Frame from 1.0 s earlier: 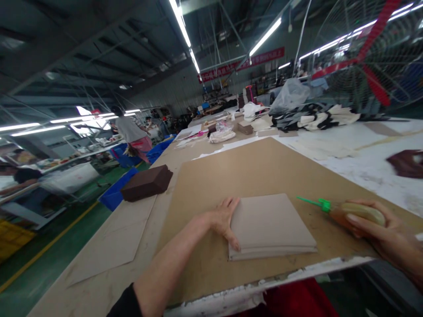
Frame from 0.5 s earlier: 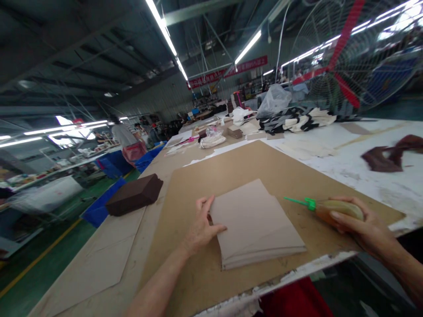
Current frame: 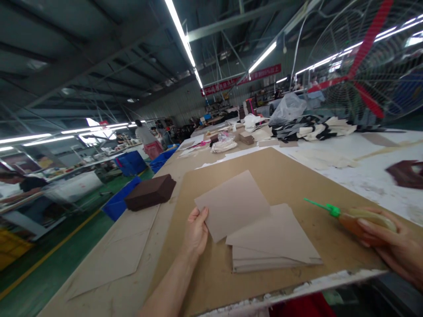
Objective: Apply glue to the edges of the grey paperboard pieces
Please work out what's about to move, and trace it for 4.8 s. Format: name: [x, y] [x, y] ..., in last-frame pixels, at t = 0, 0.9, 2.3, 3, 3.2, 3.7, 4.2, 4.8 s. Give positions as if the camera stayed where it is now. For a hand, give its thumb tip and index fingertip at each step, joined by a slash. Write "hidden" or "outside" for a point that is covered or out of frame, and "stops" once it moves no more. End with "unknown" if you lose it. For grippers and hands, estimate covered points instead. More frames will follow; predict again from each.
glue bottle with green nozzle: [365, 225] [320, 231] [258, 240] [254, 231] [253, 224] [248, 206] [255, 230] [260, 234]
grey paperboard piece: [233, 204] [258, 211] [256, 230] [266, 239] [266, 238] [266, 238] [266, 241] [266, 236]
left hand: [209, 209]/[209, 203] [231, 229]/[228, 215] [260, 249]/[267, 249] [257, 252]/[266, 254] stops
right hand: [358, 219]/[357, 213] [313, 222]/[297, 215] [256, 250]/[250, 231] [250, 238]/[248, 228] [249, 231]/[248, 221] [245, 212]/[246, 205] [251, 238]/[250, 225] [255, 241]/[254, 228]

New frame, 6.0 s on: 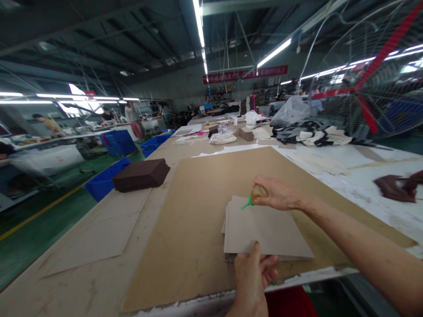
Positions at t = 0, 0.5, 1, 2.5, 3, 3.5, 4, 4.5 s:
glue bottle with green nozzle: [259, 194] [265, 193] [297, 194] [301, 196] [291, 196] [320, 199] [341, 220] [361, 242]
right hand: [255, 202]/[256, 192] [262, 201]/[262, 192] [290, 200]/[290, 192] [297, 203]/[295, 192] [287, 204]/[286, 194] [313, 205]/[311, 193] [336, 227]/[329, 213] [354, 246]/[341, 227]

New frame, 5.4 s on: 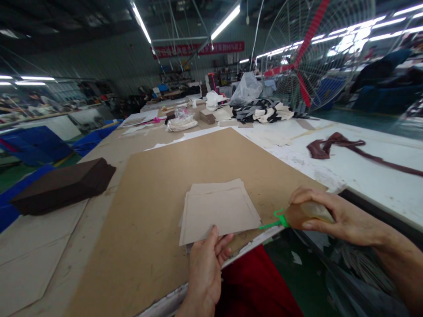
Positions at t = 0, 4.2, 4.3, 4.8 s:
glue bottle with green nozzle: [306, 216] [292, 189] [294, 190] [259, 200]
grey paperboard piece: hidden [200, 199] [194, 193] [214, 202]
left hand: [218, 228]/[219, 229] [162, 217]/[157, 223] [158, 219]/[154, 226] [184, 224]/[179, 224]
right hand: [302, 223]/[292, 204] [290, 186]/[290, 181] [291, 182]/[287, 180] [254, 195]/[245, 188]

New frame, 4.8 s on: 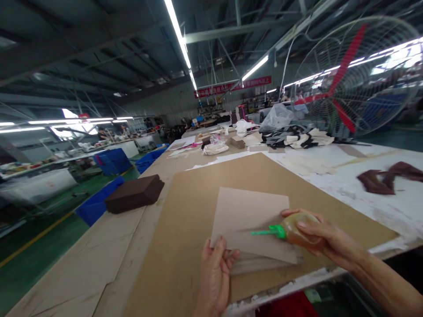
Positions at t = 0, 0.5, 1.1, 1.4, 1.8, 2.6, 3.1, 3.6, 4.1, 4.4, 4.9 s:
glue bottle with green nozzle: [301, 229] [302, 226] [259, 231] [257, 237] [257, 241] [256, 235] [257, 232] [253, 217] [251, 219] [254, 219] [255, 205]
grey paperboard piece: [253, 224] [258, 243] [260, 242] [260, 240] [260, 241] [261, 245] [263, 245] stops
left hand: [227, 239]/[221, 240] [253, 259]/[259, 260] [259, 250]/[262, 252] [260, 249]/[263, 251] [260, 250]/[263, 252] [258, 250]/[259, 252] [257, 250]/[260, 254] [257, 251]/[261, 253] [259, 247]/[263, 251] [259, 247]/[262, 250] [259, 250]/[262, 251]
right hand: [297, 223]/[284, 215] [295, 220]/[290, 217] [255, 238]/[253, 222] [253, 246]/[252, 233] [255, 250]/[250, 239] [251, 241]/[250, 230] [253, 238]/[252, 228] [249, 223]/[249, 215] [249, 225]/[248, 215] [251, 224]/[251, 215] [252, 212]/[253, 205]

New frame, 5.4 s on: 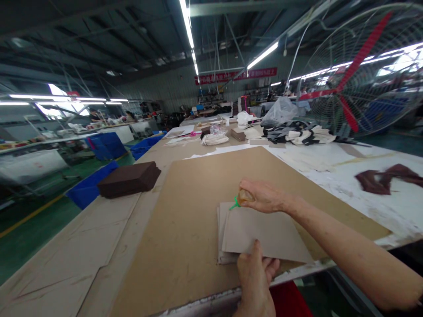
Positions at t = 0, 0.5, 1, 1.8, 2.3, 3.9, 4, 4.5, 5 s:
glue bottle with green nozzle: [245, 196] [261, 195] [273, 194] [289, 195] [293, 198] [355, 240] [354, 236] [367, 250] [383, 269]
left hand: [258, 241]/[261, 246] [259, 241]/[262, 243] [261, 242]/[262, 242] [260, 241]/[260, 241] [260, 241]/[262, 243] [261, 242]/[259, 238] stops
right hand: [243, 205]/[244, 196] [258, 203]/[259, 194] [269, 203]/[269, 194] [286, 203]/[288, 195] [288, 206]/[289, 196] [354, 252]/[341, 231] [348, 246]/[338, 226] [369, 265]/[353, 240] [378, 276]/[361, 247]

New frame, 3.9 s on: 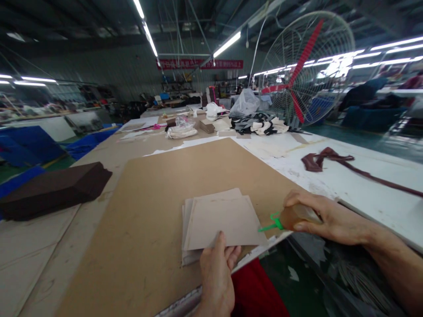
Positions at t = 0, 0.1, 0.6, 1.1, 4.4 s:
glue bottle with green nozzle: [297, 217] [297, 214] [306, 224] [316, 237] hidden
grey paperboard piece: [223, 223] [225, 223] [225, 223] [225, 222] [142, 161]
left hand: [225, 236]/[223, 232] [225, 235]/[223, 232] [226, 235]/[223, 230] [226, 236]/[224, 232] [172, 185]/[171, 183]
right hand: [296, 228]/[288, 211] [293, 224]/[286, 207] [307, 236]/[297, 217] [313, 243]/[302, 222] unknown

